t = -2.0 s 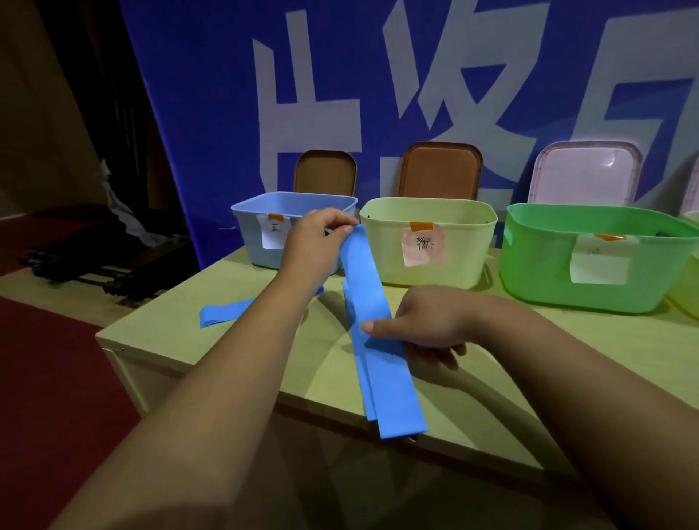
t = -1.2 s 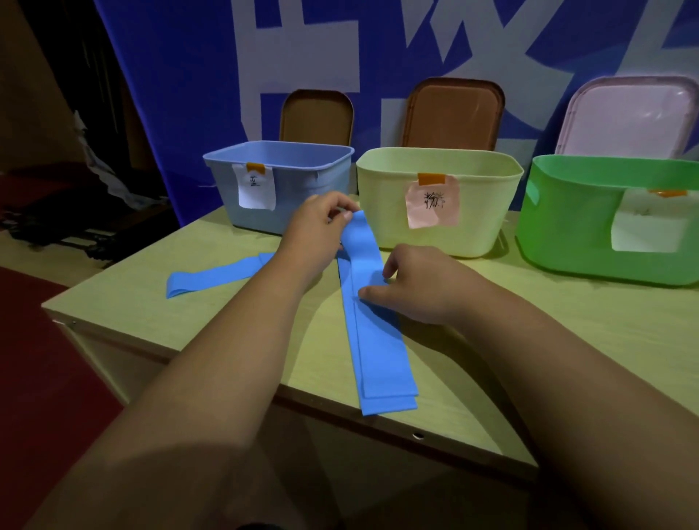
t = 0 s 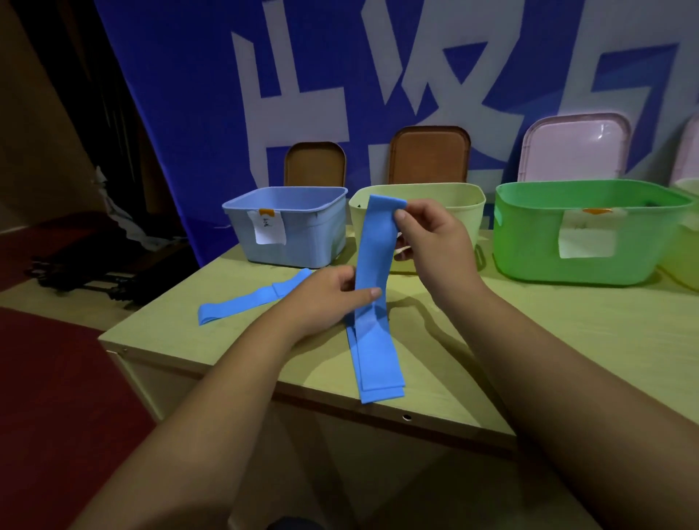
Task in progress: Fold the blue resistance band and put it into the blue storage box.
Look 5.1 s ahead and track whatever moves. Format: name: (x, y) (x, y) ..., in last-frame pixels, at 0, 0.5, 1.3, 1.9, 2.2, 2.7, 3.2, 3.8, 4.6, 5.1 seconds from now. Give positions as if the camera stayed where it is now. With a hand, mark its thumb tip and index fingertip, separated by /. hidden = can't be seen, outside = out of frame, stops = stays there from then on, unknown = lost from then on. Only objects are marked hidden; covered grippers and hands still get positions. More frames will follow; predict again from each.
blue resistance band: (371, 293) (370, 290) (349, 305) (348, 301) (347, 303) (345, 306) (343, 310) (344, 320) (344, 322) (346, 327)
left hand: (379, 288)/(375, 287) (375, 339)/(369, 330) (373, 349)/(363, 329) (374, 362)/(361, 330) (372, 362)/(348, 317) (385, 389)/(383, 376) (377, 384)/(380, 389) (378, 396)/(379, 393) stops
right hand: (402, 215)/(396, 216) (409, 167)/(402, 170) (380, 197)/(375, 197) (369, 207)/(365, 213) (366, 217)/(365, 220) (364, 226)/(361, 229) (362, 237)/(361, 245) (358, 255)/(359, 258) (357, 252)/(360, 257) (361, 262)/(362, 269)

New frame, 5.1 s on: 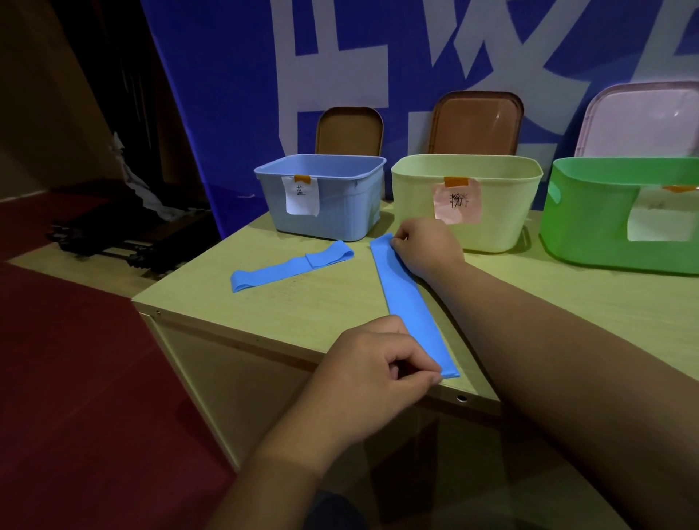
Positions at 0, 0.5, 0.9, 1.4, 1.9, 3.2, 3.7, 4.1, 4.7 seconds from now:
blue resistance band: (405, 298) (405, 302) (410, 305) (416, 319) stops
blue resistance band: (293, 267) (293, 267) (293, 267) (322, 257) (328, 254) (367, 254) (366, 251) (354, 254) (352, 246)
left hand: (432, 373)/(432, 374) (430, 375)/(433, 373) (411, 329)/(410, 335) (316, 253)/(302, 252) (318, 255)/(317, 248) (353, 250)/(359, 236) (351, 247)/(355, 240) (345, 241)/(349, 243) (345, 233)/(349, 237)
right hand: (399, 236)/(399, 244) (397, 240)/(401, 245) (411, 243)/(404, 244) (394, 240)/(393, 248) (390, 240)/(388, 250) (365, 241)/(363, 236) (368, 239)/(365, 235) (365, 238)/(365, 241) (369, 222)/(370, 229)

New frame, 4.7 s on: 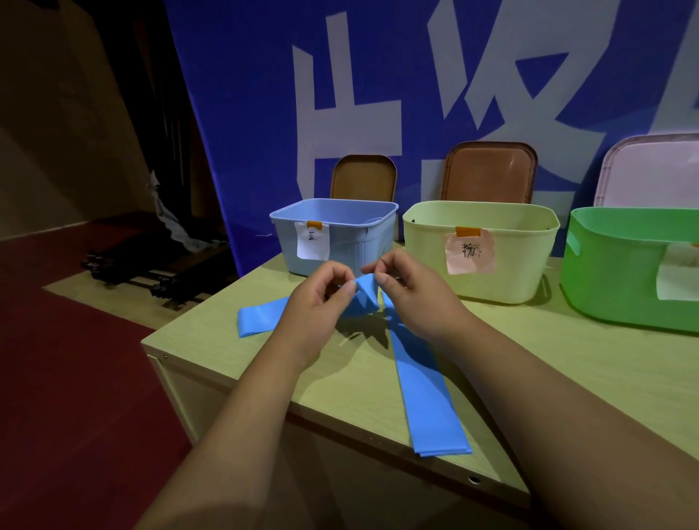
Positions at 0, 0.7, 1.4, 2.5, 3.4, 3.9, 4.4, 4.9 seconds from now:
blue resistance band: (358, 299) (306, 272) (252, 408) (262, 347) (242, 263) (212, 311) (334, 362) (417, 348)
left hand: (353, 284)/(356, 287) (300, 203)/(303, 217) (253, 323)/(196, 352) (278, 186)/(302, 180) outside/(278, 9) (170, 17)/(207, 26) (292, 182)/(312, 181) (386, 235)/(394, 236)
right hand: (377, 273)/(378, 280) (339, 218)/(345, 230) (292, 317)/(343, 360) (295, 260)/(321, 243) (268, 292)/(261, 276) (248, 385)/(238, 378) (348, 431)/(377, 433) (416, 410)/(433, 384)

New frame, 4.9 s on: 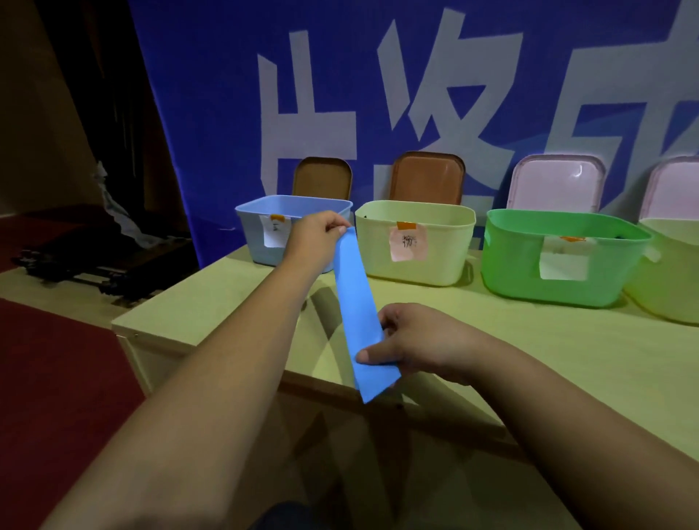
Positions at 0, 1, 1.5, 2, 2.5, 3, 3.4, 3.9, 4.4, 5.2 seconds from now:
blue resistance band: hidden hidden hidden hidden hidden hidden (366, 328) (366, 311) stops
blue resistance band: (359, 311) (363, 327) (360, 326) (361, 334) (364, 337) (363, 343) (363, 334) (364, 320) stops
blue resistance band: hidden hidden hidden hidden hidden hidden (363, 337) (364, 322) stops
left hand: (340, 227)/(347, 228) (350, 260)/(357, 264) (350, 268)/(356, 270) (349, 268)/(354, 270) (350, 270)/(352, 271) (350, 272)/(352, 271) (365, 260)/(371, 255) (371, 247)/(374, 240) (362, 232)/(366, 236) (363, 245)/(365, 239)
right hand: (357, 356)/(372, 339) (357, 341)/(383, 352) (353, 332)/(372, 342) (351, 348)/(379, 347) (358, 315)/(391, 325) (377, 290)/(390, 309) (370, 261)/(376, 263) (391, 232)/(388, 227) (375, 239)/(371, 237) (376, 244)/(375, 236)

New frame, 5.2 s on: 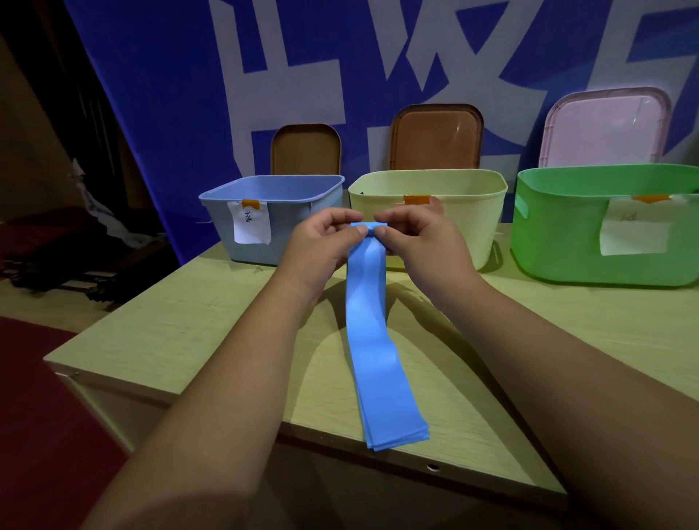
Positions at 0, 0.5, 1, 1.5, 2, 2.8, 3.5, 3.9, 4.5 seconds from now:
blue resistance band: (369, 337) (369, 337) (370, 336) (374, 325) (376, 323) (380, 318) (381, 308) (378, 304) (375, 298)
blue resistance band: (369, 334) (369, 335) (370, 333) (374, 323) (376, 322) (380, 318) (381, 308) (378, 304) (375, 298)
blue resistance band: (369, 337) (369, 337) (370, 336) (374, 325) (376, 323) (380, 318) (381, 308) (378, 304) (375, 298)
left hand: (362, 231)/(363, 222) (360, 227)/(362, 226) (363, 232)/(365, 222) (363, 239)/(362, 224) (365, 241)/(365, 223) (369, 242)/(365, 229) (366, 236)/(369, 235) (367, 249)/(367, 227) (367, 246)/(369, 234)
right hand: (378, 228)/(377, 218) (378, 227)/(378, 218) (377, 224)/(375, 222) (376, 235)/(377, 224) (376, 223)/(374, 215) (377, 238)/(380, 225) (376, 239)/(376, 225) (380, 225)/(377, 225) (375, 250)/(375, 231)

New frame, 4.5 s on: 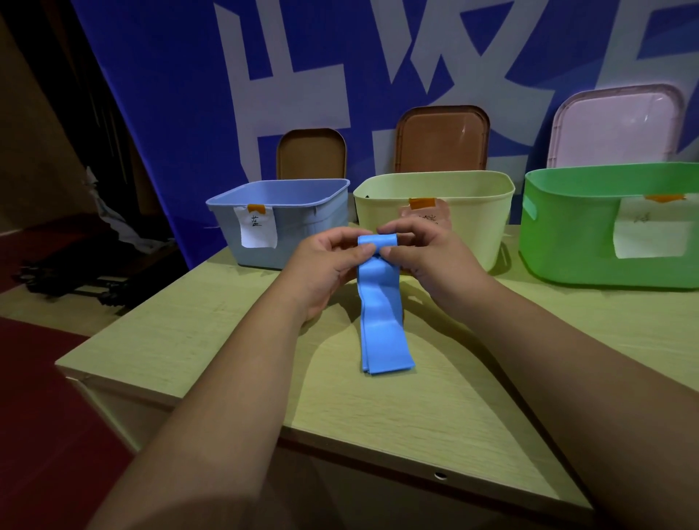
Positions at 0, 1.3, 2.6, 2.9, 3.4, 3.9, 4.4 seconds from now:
blue resistance band: (381, 302) (383, 280) (382, 266) (377, 259) (382, 255) (379, 254) (378, 249)
blue resistance band: (381, 302) (383, 280) (382, 266) (377, 259) (382, 255) (379, 254) (378, 249)
blue resistance band: (381, 302) (383, 280) (382, 266) (377, 259) (382, 255) (379, 254) (378, 249)
right hand: (381, 253)/(380, 234) (388, 233)/(382, 234) (385, 240)/(386, 224) (388, 255)/(381, 224) (389, 239)/(388, 228) stops

